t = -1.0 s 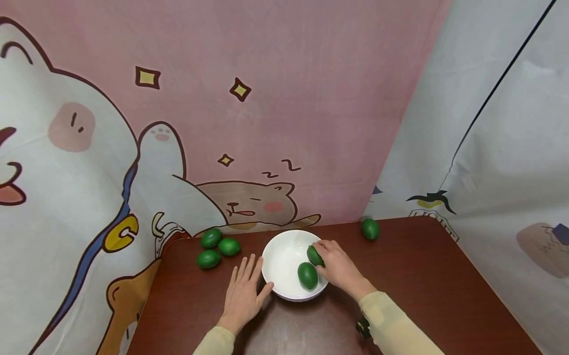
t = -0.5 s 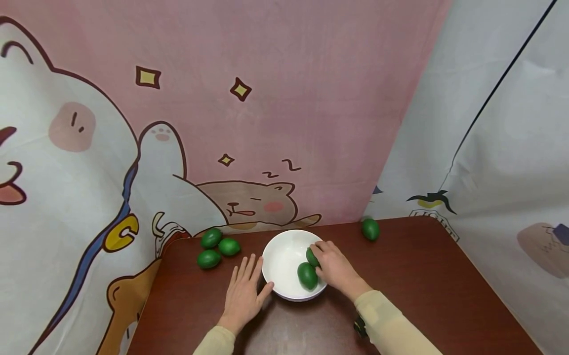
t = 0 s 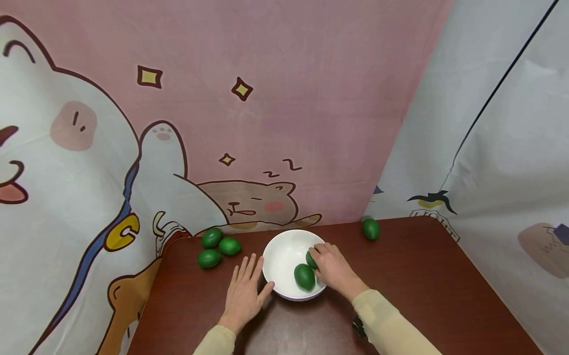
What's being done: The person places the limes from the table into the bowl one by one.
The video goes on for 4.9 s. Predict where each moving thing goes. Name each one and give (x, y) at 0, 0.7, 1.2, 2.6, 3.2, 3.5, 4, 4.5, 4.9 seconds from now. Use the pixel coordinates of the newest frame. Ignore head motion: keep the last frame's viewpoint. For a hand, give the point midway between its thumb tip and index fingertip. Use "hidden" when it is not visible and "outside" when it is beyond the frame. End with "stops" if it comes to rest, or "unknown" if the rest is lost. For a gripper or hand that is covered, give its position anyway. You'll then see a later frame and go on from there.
right hand: (319, 261) (319, 264) (319, 263) (339, 258) (347, 256) (351, 255) (362, 248) (369, 243) (371, 241)

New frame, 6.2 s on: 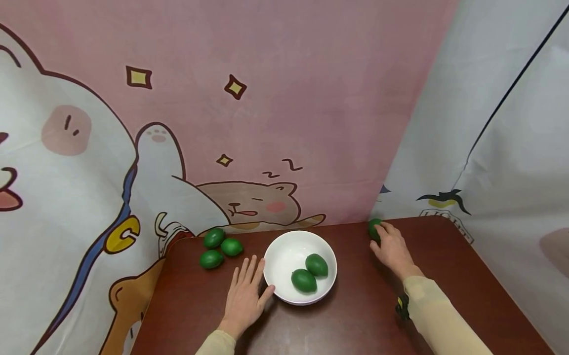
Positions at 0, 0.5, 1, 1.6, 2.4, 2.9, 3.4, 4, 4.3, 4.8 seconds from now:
green lime: (377, 230) (377, 230) (377, 230) (375, 231) (374, 240) (373, 243) (373, 248) (370, 254) stops
right hand: (381, 233) (379, 229) (378, 229) (380, 230) (378, 239) (378, 244) (377, 248) (375, 253) stops

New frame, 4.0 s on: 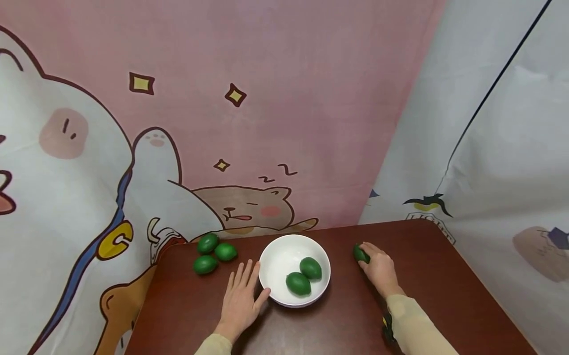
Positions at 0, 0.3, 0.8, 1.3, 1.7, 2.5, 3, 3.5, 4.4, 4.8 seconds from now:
green lime: (362, 254) (361, 256) (361, 257) (362, 258) (363, 258) (358, 255) (357, 252) (354, 251) (347, 250) (344, 249)
right hand: (366, 254) (366, 256) (366, 258) (368, 257) (368, 258) (363, 254) (362, 251) (359, 250) (352, 249) (349, 249)

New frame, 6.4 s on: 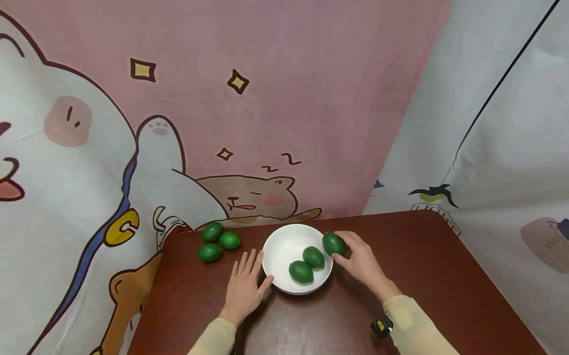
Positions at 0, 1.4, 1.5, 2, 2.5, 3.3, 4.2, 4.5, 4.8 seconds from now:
green lime: (334, 245) (321, 257) (320, 258) (318, 261) (317, 263) (313, 266) (311, 269) stops
right hand: (340, 245) (325, 258) (324, 259) (321, 261) (320, 263) (317, 266) (316, 268) stops

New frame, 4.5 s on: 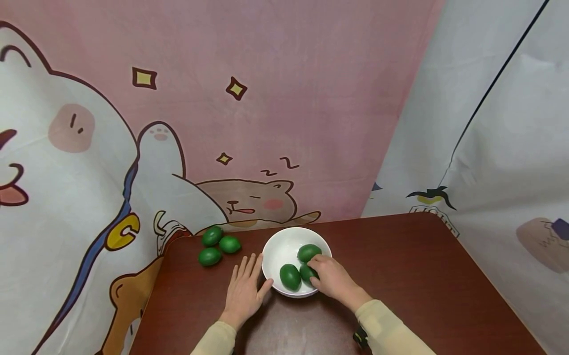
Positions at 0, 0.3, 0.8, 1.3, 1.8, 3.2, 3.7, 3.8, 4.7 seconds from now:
right hand: (316, 273) (316, 273) (319, 264) (329, 254) (333, 256) (335, 262) stops

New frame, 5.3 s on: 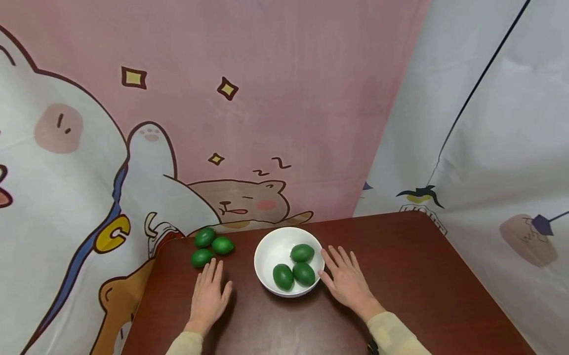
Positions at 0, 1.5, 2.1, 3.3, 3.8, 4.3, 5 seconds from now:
green lime: (202, 258) (202, 258) (202, 258) (206, 259) (208, 260) (210, 263) (214, 267)
left hand: (231, 272) (209, 259) (210, 256) (211, 260) (211, 261) (215, 264) (218, 268)

